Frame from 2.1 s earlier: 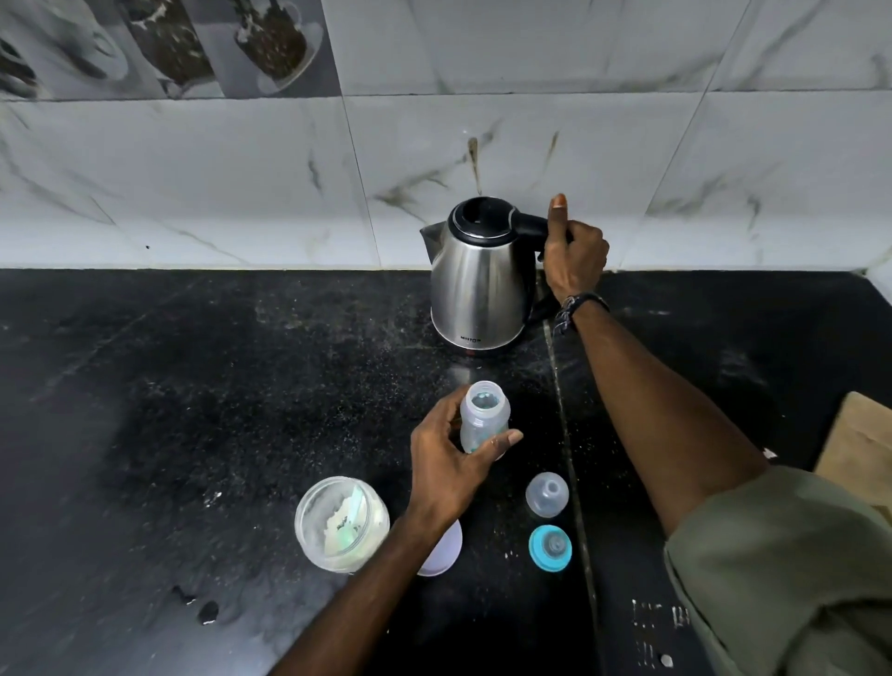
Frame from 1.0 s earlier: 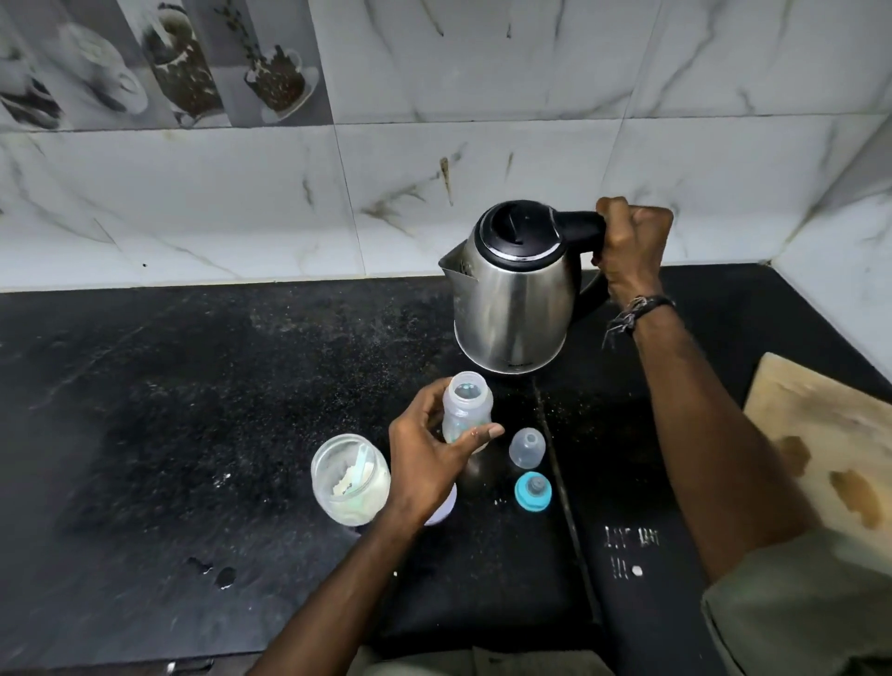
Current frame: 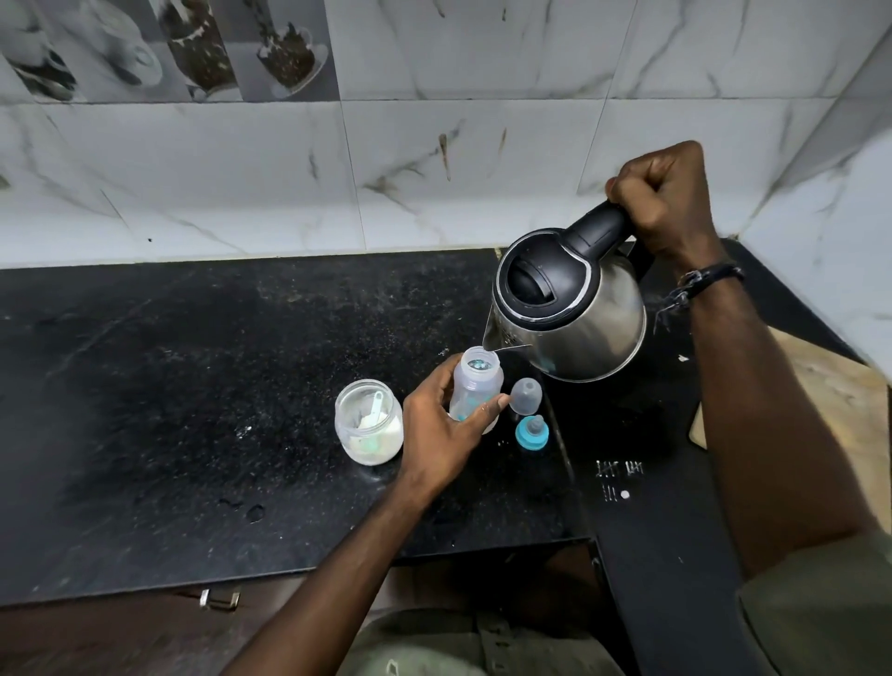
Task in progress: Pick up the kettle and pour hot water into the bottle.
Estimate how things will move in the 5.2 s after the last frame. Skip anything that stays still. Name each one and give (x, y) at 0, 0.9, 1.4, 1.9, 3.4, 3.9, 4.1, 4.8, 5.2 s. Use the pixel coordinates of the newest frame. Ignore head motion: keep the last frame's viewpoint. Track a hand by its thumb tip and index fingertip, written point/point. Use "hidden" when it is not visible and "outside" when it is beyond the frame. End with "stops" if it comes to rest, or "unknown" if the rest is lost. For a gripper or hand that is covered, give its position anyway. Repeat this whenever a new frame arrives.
stainless steel electric kettle: (567, 302) (572, 310) (575, 312) (573, 311) (576, 315) stops
clear baby bottle: (477, 387) (475, 396) (476, 399) (476, 399) (477, 404) stops
left hand: (507, 392)/(479, 352) (505, 402)/(477, 362) (506, 406)/(483, 365) (506, 405)/(485, 366) (504, 409)/(483, 372) (507, 409)/(483, 371) (508, 410)/(485, 369) stops
right hand: (607, 191)/(639, 215) (594, 193)/(610, 217) (596, 193)/(610, 218) (595, 192)/(612, 216) (596, 194)/(617, 221) (597, 192)/(619, 218) stops

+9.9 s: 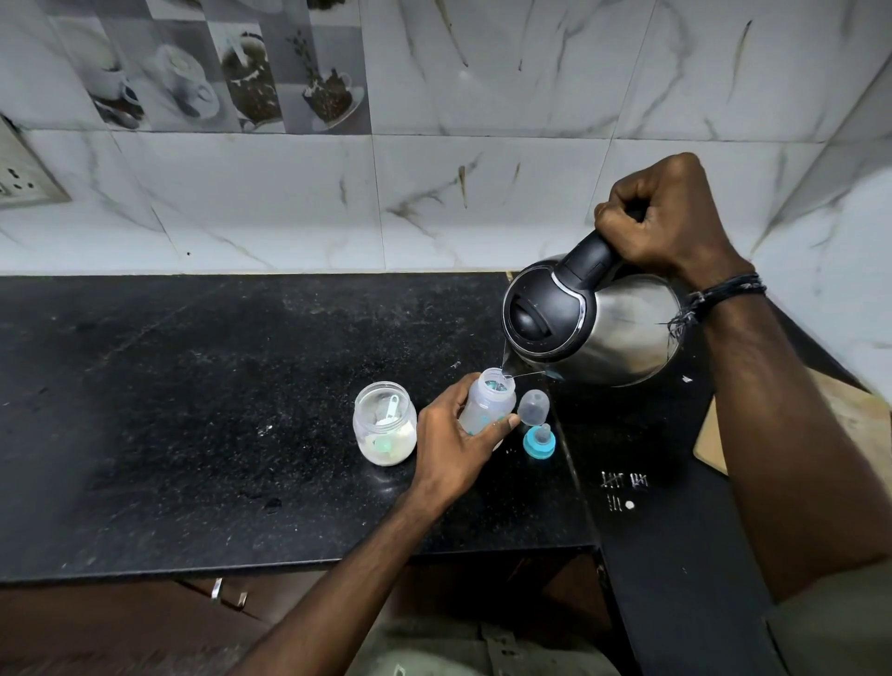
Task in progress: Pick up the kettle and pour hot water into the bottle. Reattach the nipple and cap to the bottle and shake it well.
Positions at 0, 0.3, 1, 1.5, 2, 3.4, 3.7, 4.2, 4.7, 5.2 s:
stainless steel electric kettle: (590, 322) (588, 322) (585, 319) (587, 313) (591, 323) (538, 242) (501, 235) (482, 245) (482, 250) (482, 256)
clear baby bottle: (488, 404) (488, 404) (485, 402) (487, 397) (486, 394) (498, 362) (492, 353) (484, 350) (482, 353) (485, 359)
left hand: (517, 413)/(495, 375) (516, 412)/(500, 377) (515, 408)/(494, 374) (516, 405)/(496, 367) (514, 400)/(491, 363) (517, 373)/(507, 331) (511, 360)/(496, 330) (502, 354)/(480, 329) (500, 356)/(475, 335) (505, 369)/(486, 338)
right hand: (605, 208)/(628, 230) (601, 210)/(624, 231) (599, 209)/(621, 231) (599, 204)/(620, 228) (625, 217)/(647, 246) (600, 185)/(610, 214) (553, 190)/(563, 214) (534, 209)/(540, 231) (535, 211)/(535, 236) (577, 221)/(576, 229)

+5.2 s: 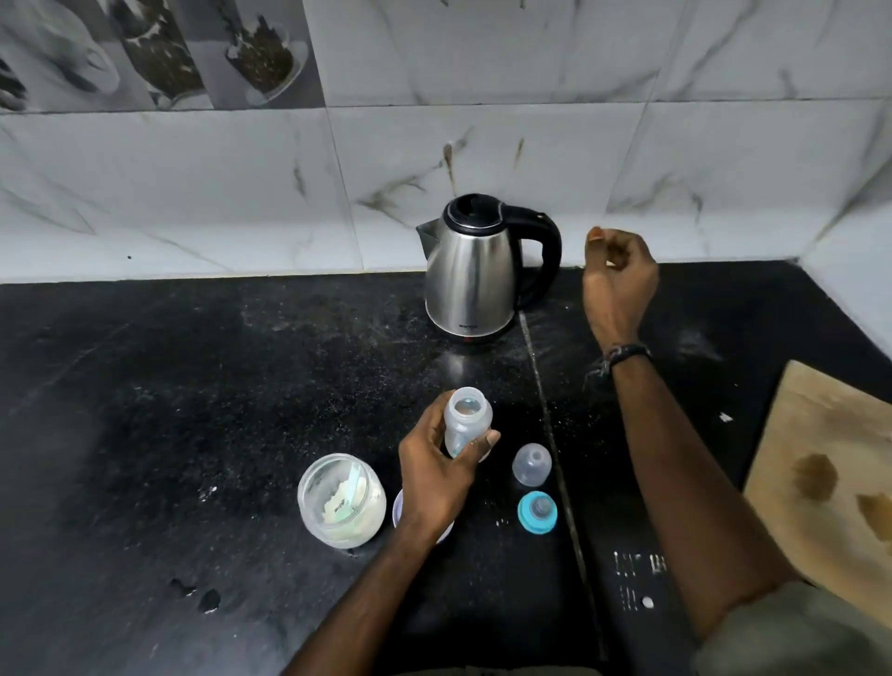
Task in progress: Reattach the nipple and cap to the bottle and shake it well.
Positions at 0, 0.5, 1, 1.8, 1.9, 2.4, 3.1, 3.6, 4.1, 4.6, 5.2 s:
clear baby bottle: (467, 424) (469, 454) (466, 469) (480, 509) (479, 512) (487, 510) (480, 514) (480, 514) (479, 506) (472, 511) (467, 509)
bottle nipple with turquoise ring: (538, 512) (538, 512) (537, 509) (503, 485) (502, 487) (508, 489) (501, 493) (499, 490) (496, 481) (491, 481) (488, 472)
left hand: (493, 435)/(469, 397) (498, 468)/(474, 426) (492, 486)/(470, 444) (515, 522)/(496, 467) (515, 521)/(498, 466) (516, 520)/(508, 474) (515, 523)/(504, 468) (517, 525)/(501, 468) (512, 513)/(498, 458) (504, 515)/(496, 458) (490, 499)/(496, 461)
right hand: (595, 232)/(594, 240) (544, 439)/(564, 450) (512, 511)/(547, 489) (496, 509)/(519, 406) (493, 510)/(515, 405) (454, 509)/(549, 404) (465, 520)/(528, 404) (492, 515)/(539, 394) (484, 510)/(530, 399) (453, 505)/(525, 409) (466, 491)/(514, 423)

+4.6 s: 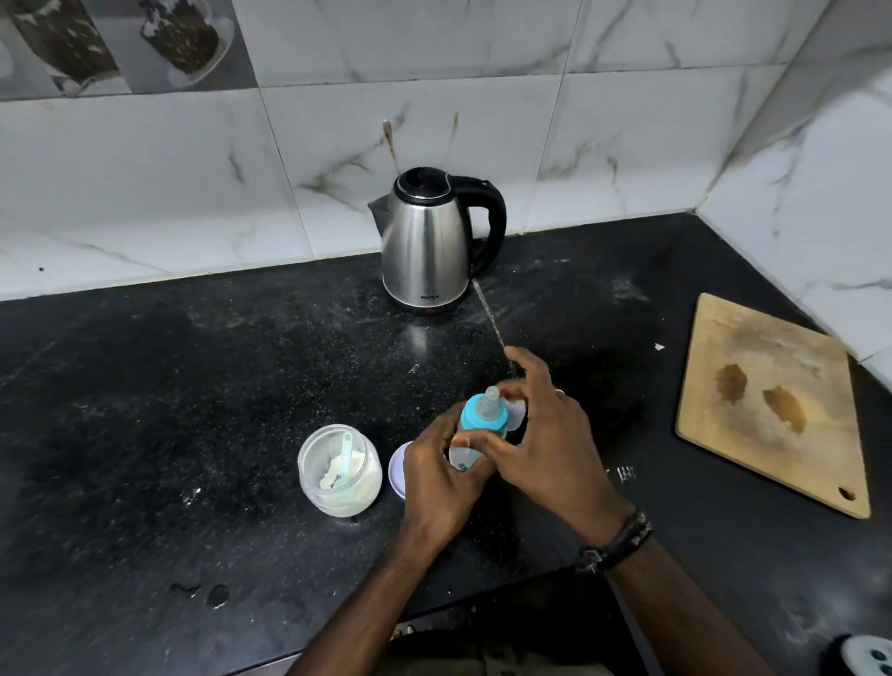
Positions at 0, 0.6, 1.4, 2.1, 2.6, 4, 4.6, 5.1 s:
clear baby bottle: (470, 446) (466, 444) (473, 448) (453, 447) (453, 442) (468, 430) (474, 437) (507, 425)
bottle nipple with turquoise ring: (485, 413) (480, 407) (490, 412) (466, 417) (466, 414) (478, 406) (489, 414) (530, 386)
clear plastic bottle cap: (514, 413) (514, 413) (514, 413) (514, 413) (510, 399) (482, 385) (494, 392) (543, 363)
left hand: (499, 443)/(483, 397) (484, 434)/(487, 395) (492, 446)/(484, 401) (491, 446)/(466, 400) (489, 446)/(465, 402) (501, 431)/(488, 390) (494, 440)/(491, 394) (506, 450)/(462, 390)
right hand: (456, 438)/(504, 347) (464, 427)/(498, 360) (470, 431)/(492, 368) (520, 397)/(541, 357) (505, 418)/(512, 382) (487, 412)/(474, 358) (472, 448)/(482, 389) (503, 407)/(514, 396)

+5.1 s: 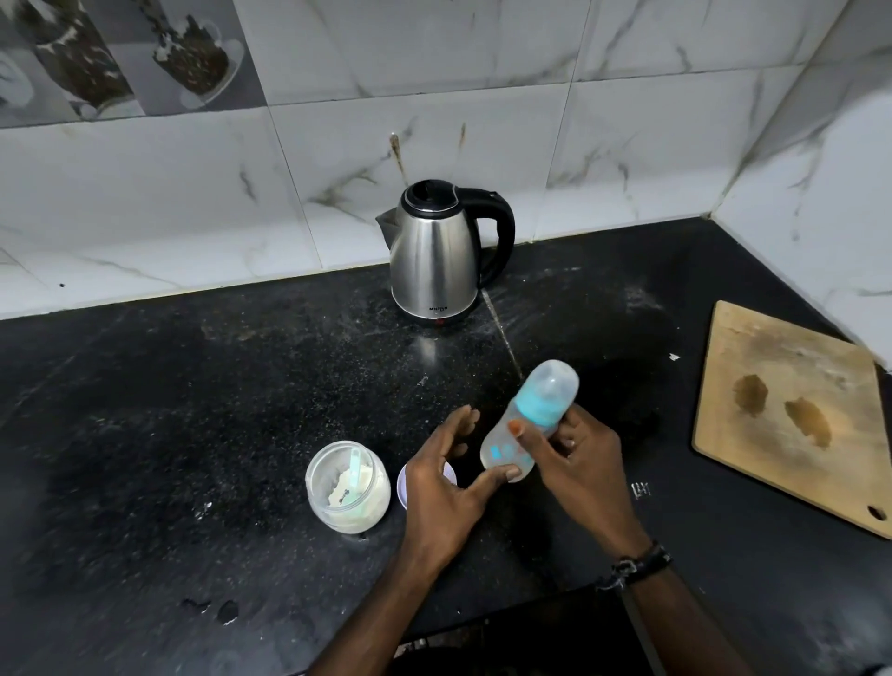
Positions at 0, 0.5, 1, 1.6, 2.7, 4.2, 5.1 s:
clear baby bottle: (516, 443) (528, 426) (553, 413) (550, 435) (526, 436) (536, 458) (561, 424)
bottle nipple with turquoise ring: (539, 403) (567, 390) (586, 363) (592, 378) (579, 391) (583, 407) (608, 375)
clear plastic bottle cap: (551, 385) (585, 377) (603, 356) (605, 371) (598, 385) (602, 390) (625, 370)
left hand: (515, 469)/(470, 407) (493, 483)/(508, 475) (502, 492)/(505, 514) stops
right hand: (512, 425)/(523, 413) (522, 411)/(539, 400) (584, 378)/(549, 380) (577, 397)/(544, 408) (556, 411)/(531, 414) (567, 444)/(541, 428) (603, 423)/(550, 406)

